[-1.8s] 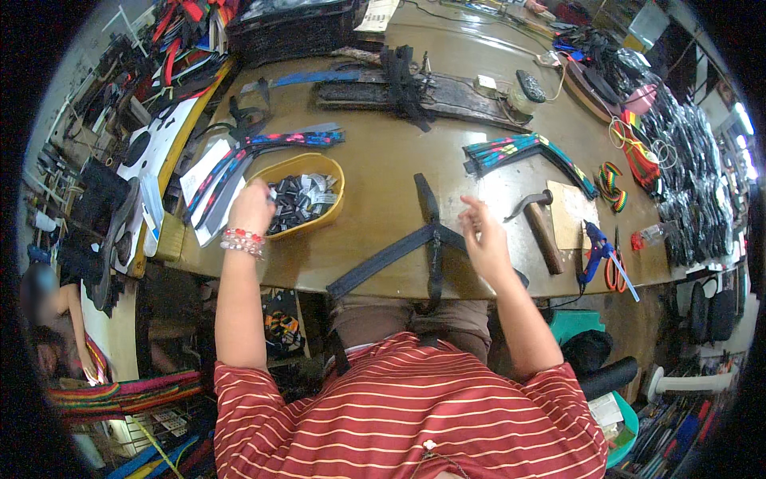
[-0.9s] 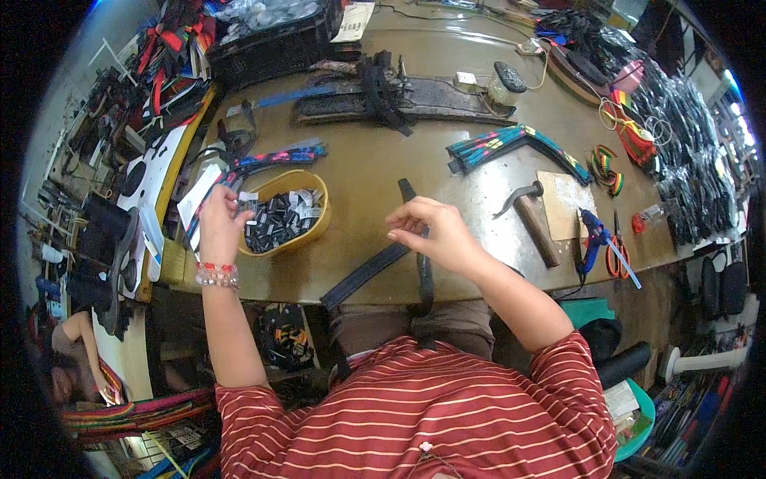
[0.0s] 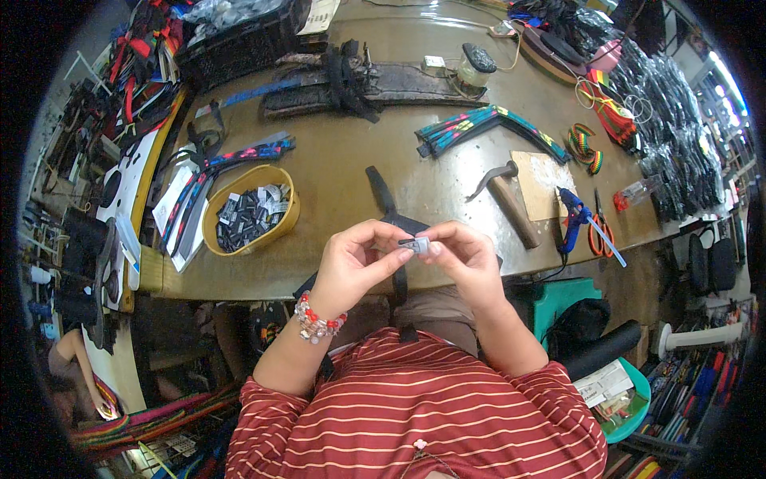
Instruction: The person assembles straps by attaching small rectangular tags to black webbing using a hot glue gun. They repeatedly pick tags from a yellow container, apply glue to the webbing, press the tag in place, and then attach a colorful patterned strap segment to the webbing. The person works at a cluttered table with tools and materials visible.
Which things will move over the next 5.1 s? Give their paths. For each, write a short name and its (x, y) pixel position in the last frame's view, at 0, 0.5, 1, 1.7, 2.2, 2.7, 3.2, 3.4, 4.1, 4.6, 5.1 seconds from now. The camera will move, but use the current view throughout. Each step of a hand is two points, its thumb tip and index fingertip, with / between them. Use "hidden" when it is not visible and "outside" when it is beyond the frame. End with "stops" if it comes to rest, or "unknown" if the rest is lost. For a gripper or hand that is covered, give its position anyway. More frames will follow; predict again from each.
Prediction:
small grey-white tag: (418, 245) (418, 250) (395, 228) (373, 204) (375, 208) (367, 209) (372, 210) (374, 210) (371, 212) (425, 246) (393, 221)
blue hot glue gun: (577, 212) (577, 212) (577, 212) (439, 222) (436, 201) (575, 197) (440, 206) (437, 199) (573, 198) (568, 209) (568, 209)
left hand: (407, 258)/(408, 239) (408, 250)/(412, 242) (384, 230)/(387, 227) (362, 209)/(368, 208) (363, 213)/(368, 211) (355, 214)/(360, 212) (360, 215)/(365, 213) (363, 216)/(367, 213) (359, 216)/(363, 214) (414, 251)/(416, 247) (389, 221)/(378, 223)
right hand: (423, 253)/(421, 238) (423, 253)/(422, 243) (525, 219)/(540, 227) (435, 243)/(456, 226) (430, 218)/(456, 208) (560, 196)/(562, 201) (435, 229)/(449, 213) (431, 220)/(449, 206) (561, 195)/(570, 195) (420, 258)/(422, 255) (412, 226)/(409, 214)

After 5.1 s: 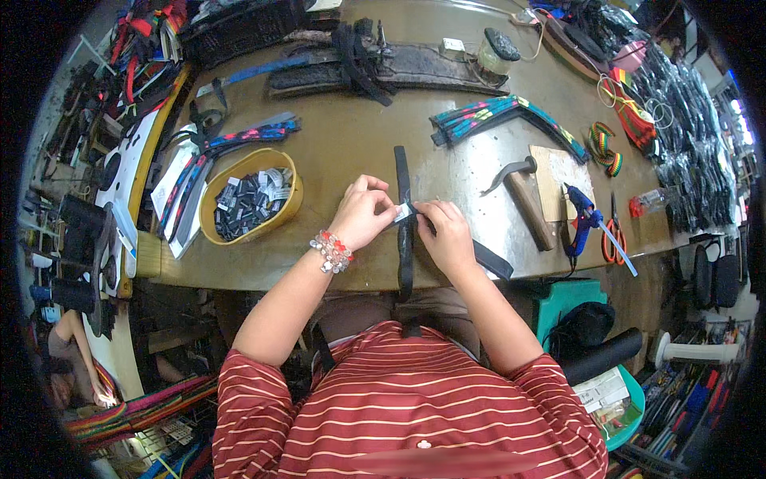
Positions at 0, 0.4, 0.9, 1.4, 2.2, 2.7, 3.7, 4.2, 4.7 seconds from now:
black V-shaped strap with webbing: (406, 216) (406, 218) (410, 215) (419, 213) (407, 230) (410, 232) hidden hidden hidden
small grey-white tag: (402, 212) (401, 212) (406, 210) (403, 218) (398, 230) (398, 230) hidden hidden hidden
wooden-handled hammer: (524, 204) (524, 204) (524, 204) (524, 204) (462, 240) (450, 217) (517, 190) stops
left hand: (397, 211)/(386, 212) (392, 219)/(394, 204) (389, 233)/(401, 219) (390, 235)/(399, 223) (422, 299)/(421, 248) (420, 293)/(423, 252) outside/(553, 475) outside outside
right hand: (422, 217)/(419, 205) (422, 226)/(414, 212) (426, 214)/(412, 207) (418, 191)/(422, 189) (463, 271)/(461, 230) (464, 242)/(467, 210) (521, 212)/(530, 185) (523, 211)/(531, 184) (510, 210)/(518, 187)

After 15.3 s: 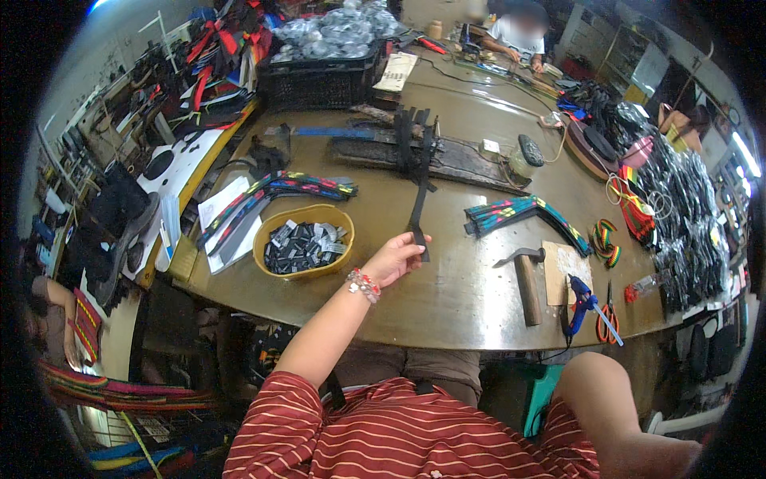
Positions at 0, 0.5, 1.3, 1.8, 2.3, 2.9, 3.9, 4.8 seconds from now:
blue hot glue gun: (582, 297) (582, 297) (582, 297) (582, 297) (582, 297) (599, 279) (539, 259) hidden
black webbing strip: (420, 201) (420, 199) (434, 233) (438, 248) (447, 254) stops
left hand: (423, 249)/(430, 241) (424, 250)/(430, 243) (441, 295)/(451, 299) (442, 171)/(435, 163) (444, 291)/(442, 252) (443, 291)/(443, 251) (446, 298)/(445, 239) (445, 298)/(443, 237)

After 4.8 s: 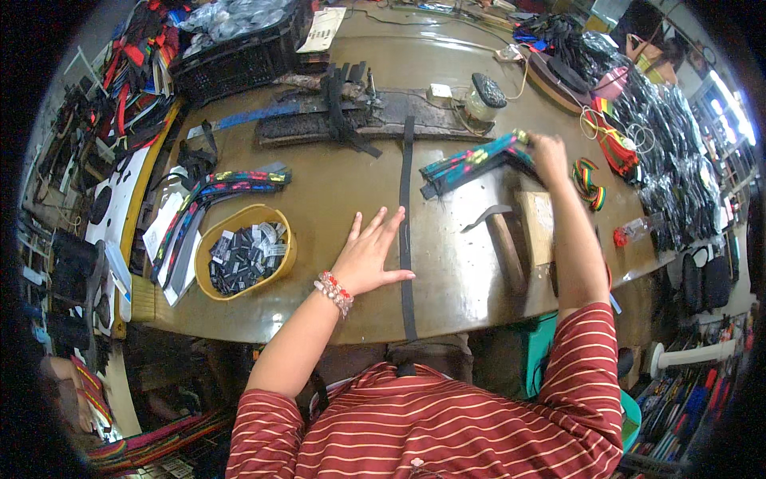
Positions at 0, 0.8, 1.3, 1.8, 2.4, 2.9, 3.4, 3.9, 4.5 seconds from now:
blue hot glue gun: hidden (576, 257) (576, 257) (554, 208) (452, 238) (470, 224) (575, 257) (573, 264) (573, 264)
teal patterned V-shaped strap: (517, 138) (410, 241) stops
left hand: (413, 276)/(399, 207) (386, 250)/(376, 248) (393, 255)/(407, 245) (392, 249)/(398, 230) (398, 251)/(399, 227) (402, 250)/(400, 226) (240, 244)/(242, 235) (244, 234)/(244, 227) (362, 229)/(362, 229)
right hand: (531, 151)/(529, 134) (429, 252)/(424, 240) (538, 271)/(554, 274) (543, 228)/(560, 220) (447, 256)/(464, 241) (490, 232)/(495, 217) (558, 280)/(583, 275) (513, 282)/(522, 270) (454, 261)/(458, 246)

